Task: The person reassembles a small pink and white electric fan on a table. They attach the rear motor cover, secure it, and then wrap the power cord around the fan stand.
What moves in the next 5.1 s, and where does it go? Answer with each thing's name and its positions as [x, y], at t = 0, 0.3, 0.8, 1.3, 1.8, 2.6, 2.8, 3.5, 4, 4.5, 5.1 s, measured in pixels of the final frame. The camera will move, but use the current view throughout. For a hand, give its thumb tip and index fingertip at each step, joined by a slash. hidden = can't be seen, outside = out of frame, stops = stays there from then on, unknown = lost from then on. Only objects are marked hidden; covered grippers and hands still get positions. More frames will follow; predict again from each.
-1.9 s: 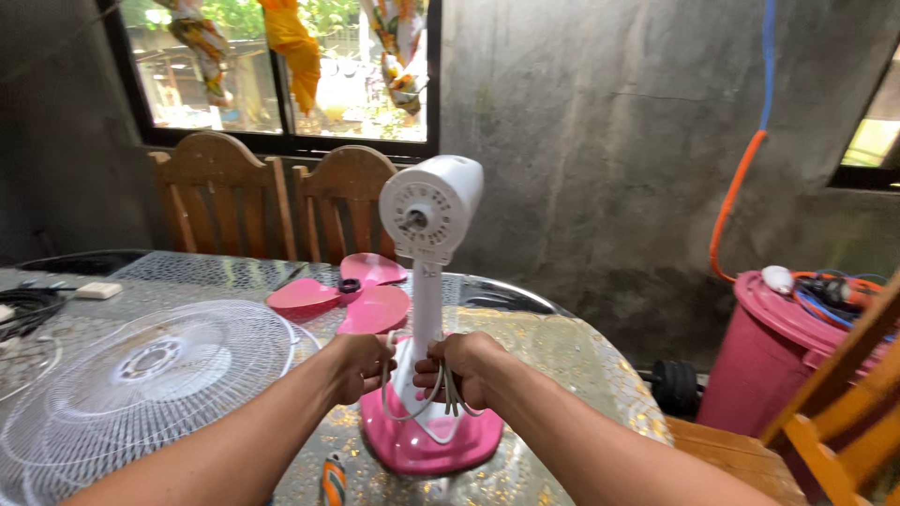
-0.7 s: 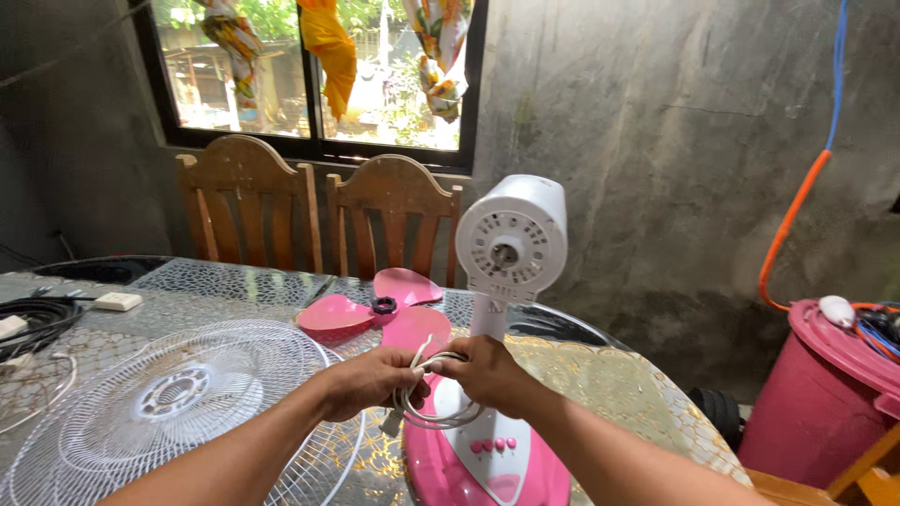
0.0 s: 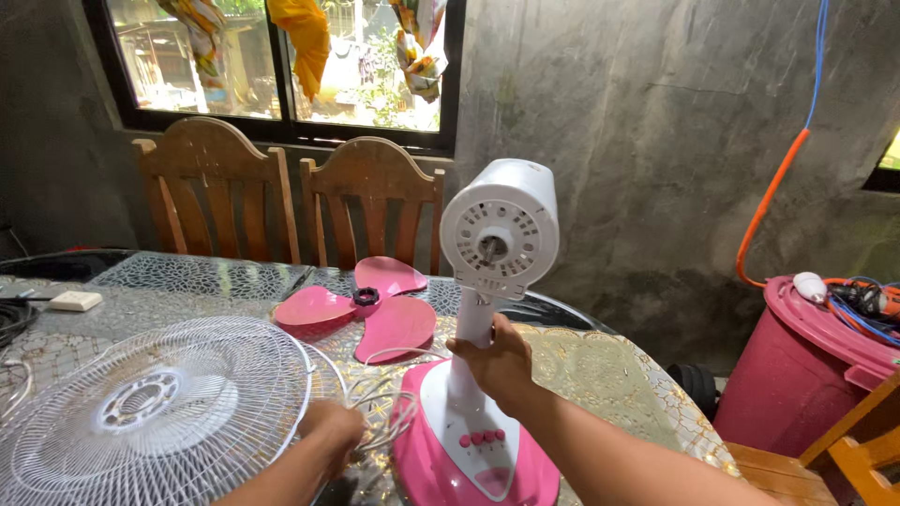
pink and white fan stand with motor: [474, 337] [470, 326] [470, 317] [473, 316] [474, 330] [472, 334] [472, 334] [472, 337] [486, 328] stops
coiled white power cord: [380, 412] [371, 410] [363, 416] [368, 414] [373, 410] [354, 404] [357, 399] [396, 416] stops
left hand: [351, 415]/[338, 421] [339, 427]/[330, 428] [331, 413]/[319, 394] [341, 411]/[341, 380] [398, 426]/[364, 382] [390, 437]/[376, 395] [393, 431]/[380, 388] [454, 173]/[451, 183] [544, 175]/[528, 218] [550, 172]/[528, 207] [547, 168]/[524, 201]
right hand: [448, 342]/[471, 326] [450, 341]/[470, 326] [449, 341]/[473, 324] [456, 341]/[481, 334] [462, 350]/[484, 338] [481, 384]/[510, 366] [477, 376]/[509, 359] [477, 325]/[499, 296] [467, 293]/[471, 270] [476, 283]/[478, 270] [470, 294]/[476, 281]

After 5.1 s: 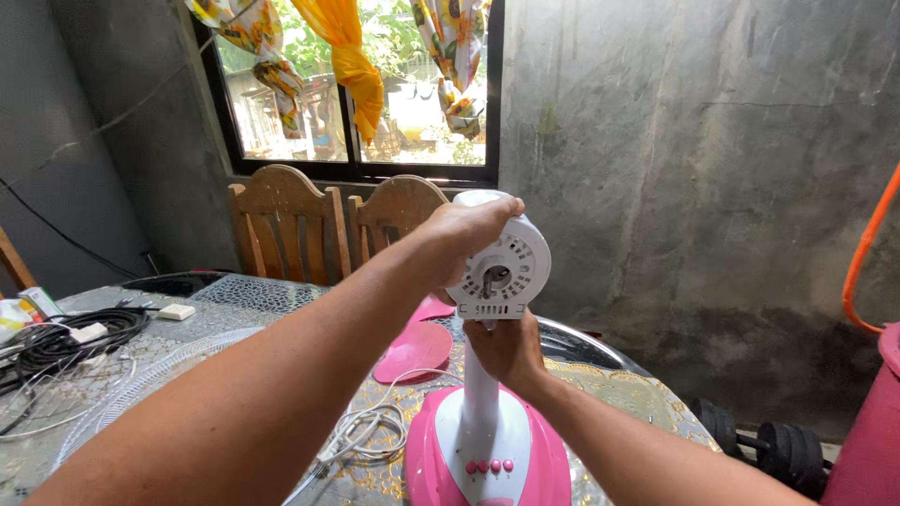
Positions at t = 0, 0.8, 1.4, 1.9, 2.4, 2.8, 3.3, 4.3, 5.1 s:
pink and white fan stand with motor: [481, 365] [480, 364] [477, 365] [475, 360] [460, 343] stops
left hand: [521, 202]/[510, 234] [513, 196]/[491, 241] [511, 198]/[468, 231] [507, 192]/[463, 215] [557, 254]/[541, 197] [556, 417]/[552, 383] [543, 479]/[539, 436] [596, 442]/[582, 422] [578, 401]/[562, 392]
right hand: [471, 324]/[481, 311] [468, 341]/[482, 321] [466, 339]/[483, 325] [498, 358]/[515, 342] [515, 376]/[525, 369] [553, 403]/[564, 396] [568, 426]/[573, 423] [623, 413]/[627, 414] [609, 397]/[624, 382]

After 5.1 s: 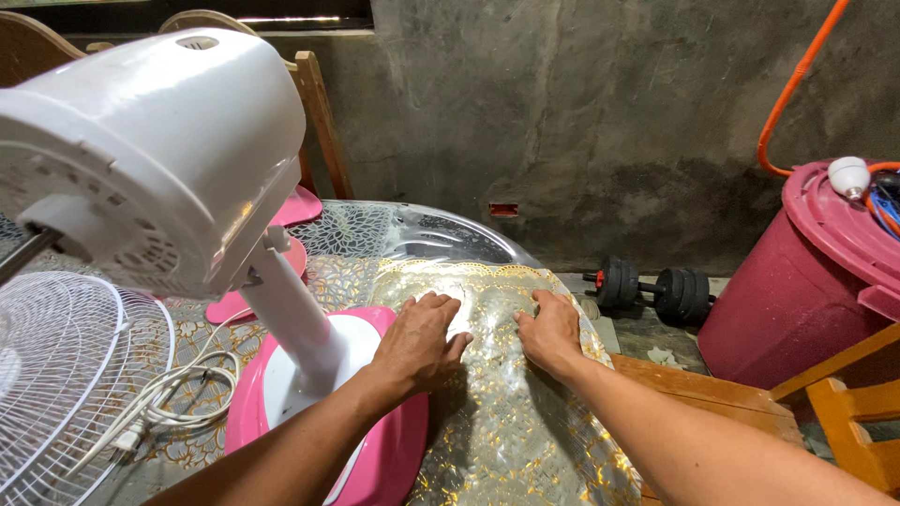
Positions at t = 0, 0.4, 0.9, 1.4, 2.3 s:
left hand: [468, 337]/[450, 326] [464, 331]/[451, 321] [448, 306]/[445, 300] [404, 270]/[399, 277] [395, 258]/[392, 259]
right hand: [517, 312]/[536, 292] [522, 315]/[521, 310] [449, 292]/[454, 294] [418, 235]/[425, 231] [397, 213]/[404, 210]

